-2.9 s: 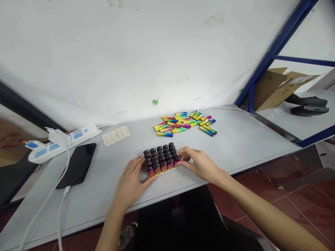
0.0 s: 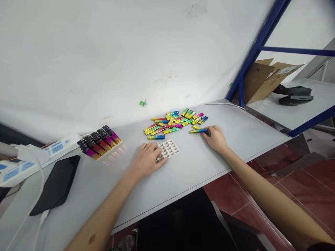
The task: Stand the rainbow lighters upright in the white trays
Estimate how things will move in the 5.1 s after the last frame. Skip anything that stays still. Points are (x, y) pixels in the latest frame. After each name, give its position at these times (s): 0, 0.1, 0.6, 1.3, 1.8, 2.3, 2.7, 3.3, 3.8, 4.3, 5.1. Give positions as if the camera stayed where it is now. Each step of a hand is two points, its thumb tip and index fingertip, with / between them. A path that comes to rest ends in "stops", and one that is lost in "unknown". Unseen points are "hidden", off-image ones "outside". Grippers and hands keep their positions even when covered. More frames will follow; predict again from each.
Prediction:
white slotted tray: (166, 149) (165, 147) (165, 146) (157, 159) (160, 160) (162, 159) (161, 159) (169, 160) (170, 159) stops
green-gold lighter: (201, 130) (201, 130) (211, 124) (171, 136) (174, 134) (179, 131) (179, 131) (164, 142) (159, 148) (153, 146) (154, 151)
blue-gold lighter: (198, 131) (198, 131) (198, 131) (198, 131) (198, 131) (198, 131) (198, 131) (198, 131) (198, 131) (186, 133) (169, 135)
left hand: (165, 158)/(159, 158) (165, 156)/(158, 157) (164, 154)/(161, 153) (164, 155)/(155, 161) (165, 159)/(161, 152) (168, 168)/(165, 149) (164, 172)/(160, 149) (168, 168)/(163, 150) (169, 166)/(162, 150) (156, 150)/(152, 152) (156, 155)/(153, 156)
right hand: (203, 133)/(203, 130) (203, 133)/(204, 131) (211, 126)/(213, 123) (164, 135)/(165, 136) (170, 129)/(175, 139) (177, 121)/(183, 134) (177, 122)/(182, 136) (163, 137)/(170, 140) (159, 148)/(161, 144) (182, 133)/(183, 131) (170, 135)/(178, 135)

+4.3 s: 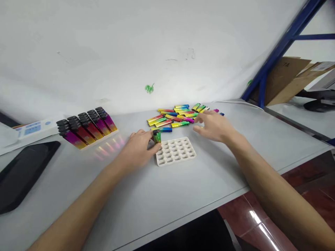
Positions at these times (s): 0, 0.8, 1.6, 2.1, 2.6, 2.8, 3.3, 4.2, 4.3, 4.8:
white slotted tray: (175, 151) (177, 154) (179, 161) stops
green-gold lighter: (158, 138) (158, 144) (160, 147) stops
blue-gold lighter: (202, 127) (181, 124) (188, 128) (193, 127) (194, 127) (192, 127) (174, 137) (168, 145) stops
left hand: (160, 143)/(155, 147) (160, 151)/(156, 152) (165, 152)/(162, 155) (167, 152)/(162, 154) (167, 152)/(163, 153) (168, 152)/(165, 153) (170, 154)/(165, 152) stops
right hand: (194, 127)/(196, 125) (183, 124)/(193, 126) (184, 116)/(185, 124) (188, 117)/(194, 130) (189, 116)/(194, 131) (189, 115)/(188, 130) (174, 136)/(178, 138) (174, 135)/(170, 142) (176, 129)/(170, 132) (172, 137)/(173, 133)

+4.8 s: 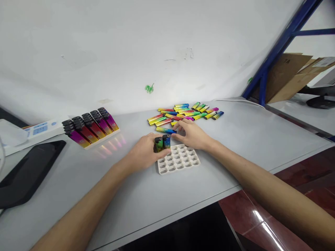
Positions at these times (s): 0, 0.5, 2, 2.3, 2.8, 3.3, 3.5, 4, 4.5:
white slotted tray: (178, 158) (172, 156) stops
green-gold lighter: (159, 145) (152, 143) stops
blue-gold lighter: (166, 130) (175, 125) (183, 122) (186, 127) (185, 129) (183, 129) (176, 136) (169, 138) (168, 139)
left hand: (171, 149)/(165, 148) (167, 148)/(158, 147) (167, 147)/(159, 146) (167, 147)/(159, 146) (167, 147)/(159, 145) (166, 147)/(159, 146) (167, 147)/(158, 147) (170, 147)/(160, 146) (168, 151)/(160, 140)
right hand: (172, 135)/(173, 131) (179, 126)/(181, 124) (182, 115)/(183, 127) (182, 118)/(192, 134) (181, 118)/(191, 136) (179, 119)/(178, 131) (173, 132)/(176, 131) (167, 136)/(171, 139) (187, 126)/(185, 122)

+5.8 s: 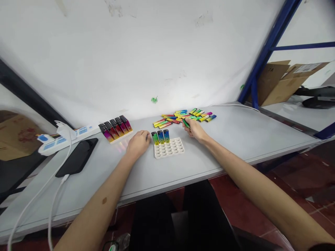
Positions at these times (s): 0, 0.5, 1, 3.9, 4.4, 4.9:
green-gold lighter: (186, 124) (189, 126) (191, 129) (173, 135) stops
magenta-gold lighter: (184, 122) (184, 122) (184, 122) hidden hidden (178, 131)
left hand: (149, 137)/(151, 136) (148, 142)/(150, 142) (149, 142)/(150, 142) (156, 145)/(154, 146) stops

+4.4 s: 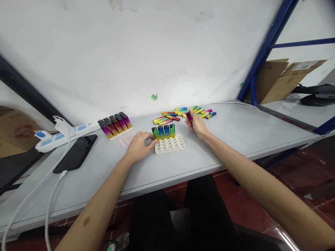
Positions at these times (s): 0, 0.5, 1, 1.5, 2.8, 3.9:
silver-gold lighter: (205, 115) (205, 115) (205, 115) (205, 115) (199, 120) (195, 117)

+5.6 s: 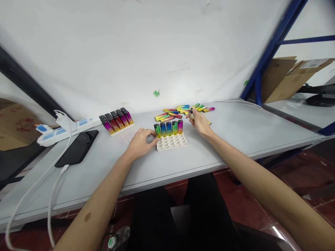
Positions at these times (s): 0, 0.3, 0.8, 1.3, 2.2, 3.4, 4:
silver-gold lighter: (191, 116) (190, 114) (159, 137) (158, 133) stops
blue-gold lighter: hidden hidden (200, 121) (197, 120) (192, 117) (190, 119) (163, 128)
right hand: (192, 107)/(189, 120) (189, 109)/(192, 111) (158, 134)/(157, 130) (184, 111)/(185, 113) (192, 111)/(194, 123) (190, 111)/(187, 120) (167, 125)/(166, 120)

